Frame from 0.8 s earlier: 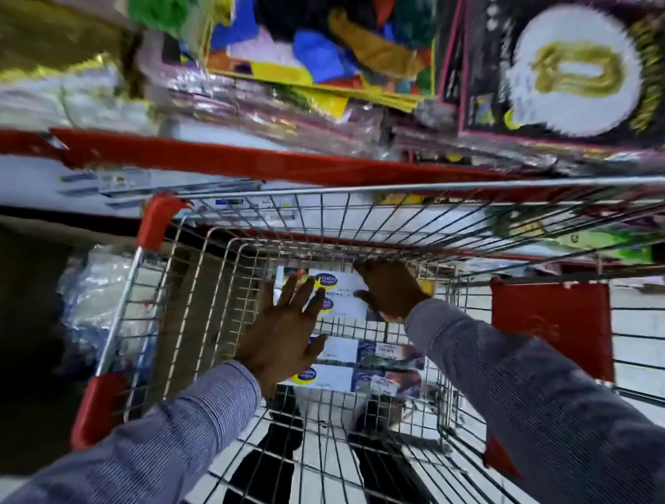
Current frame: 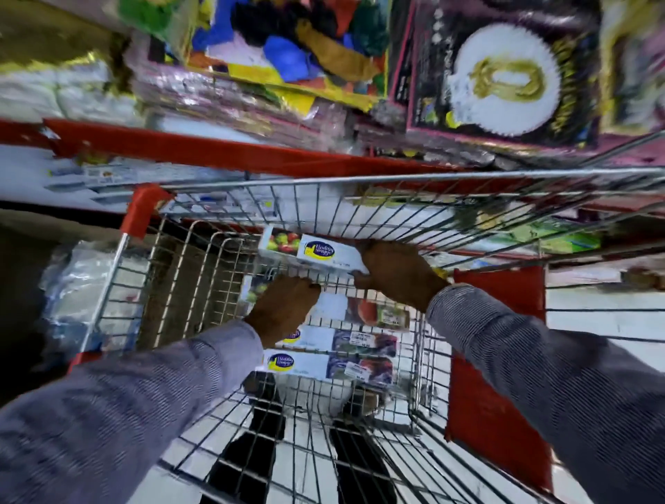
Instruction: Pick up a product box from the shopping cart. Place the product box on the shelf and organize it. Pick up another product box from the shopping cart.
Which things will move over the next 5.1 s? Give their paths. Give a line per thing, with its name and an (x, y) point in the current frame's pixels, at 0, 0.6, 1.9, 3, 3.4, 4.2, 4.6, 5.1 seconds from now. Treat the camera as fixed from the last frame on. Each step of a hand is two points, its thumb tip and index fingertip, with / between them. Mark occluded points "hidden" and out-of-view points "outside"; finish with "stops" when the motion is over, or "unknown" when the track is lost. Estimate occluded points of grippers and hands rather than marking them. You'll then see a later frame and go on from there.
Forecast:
white wrap box with purple end: (325, 340) (325, 340) (325, 340) (325, 340) (325, 340) (325, 340) (325, 340) (328, 318)
white wrap box with purple end: (322, 367) (322, 367) (322, 367) (322, 367) (322, 367) (322, 367) (322, 367) (309, 364)

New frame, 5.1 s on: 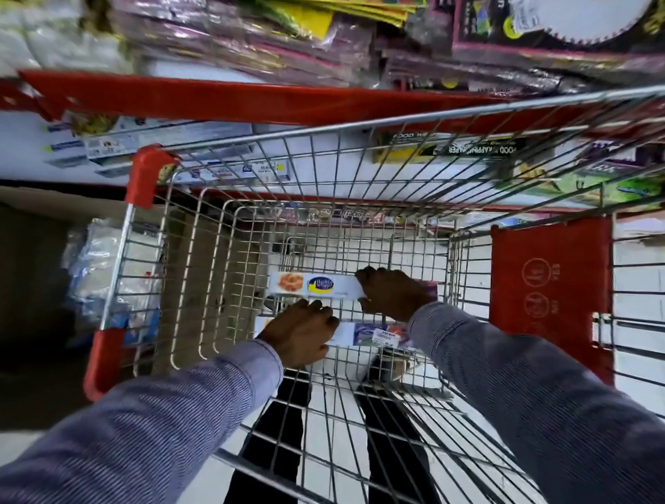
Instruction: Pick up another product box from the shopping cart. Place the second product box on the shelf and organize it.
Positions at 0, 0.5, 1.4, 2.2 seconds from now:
white wrap box with purple end: (353, 287) (374, 260) hidden hidden
left hand: (324, 343)/(322, 327) (315, 348)/(326, 310) unknown
right hand: (360, 298)/(362, 273) (380, 270)/(379, 225) unknown

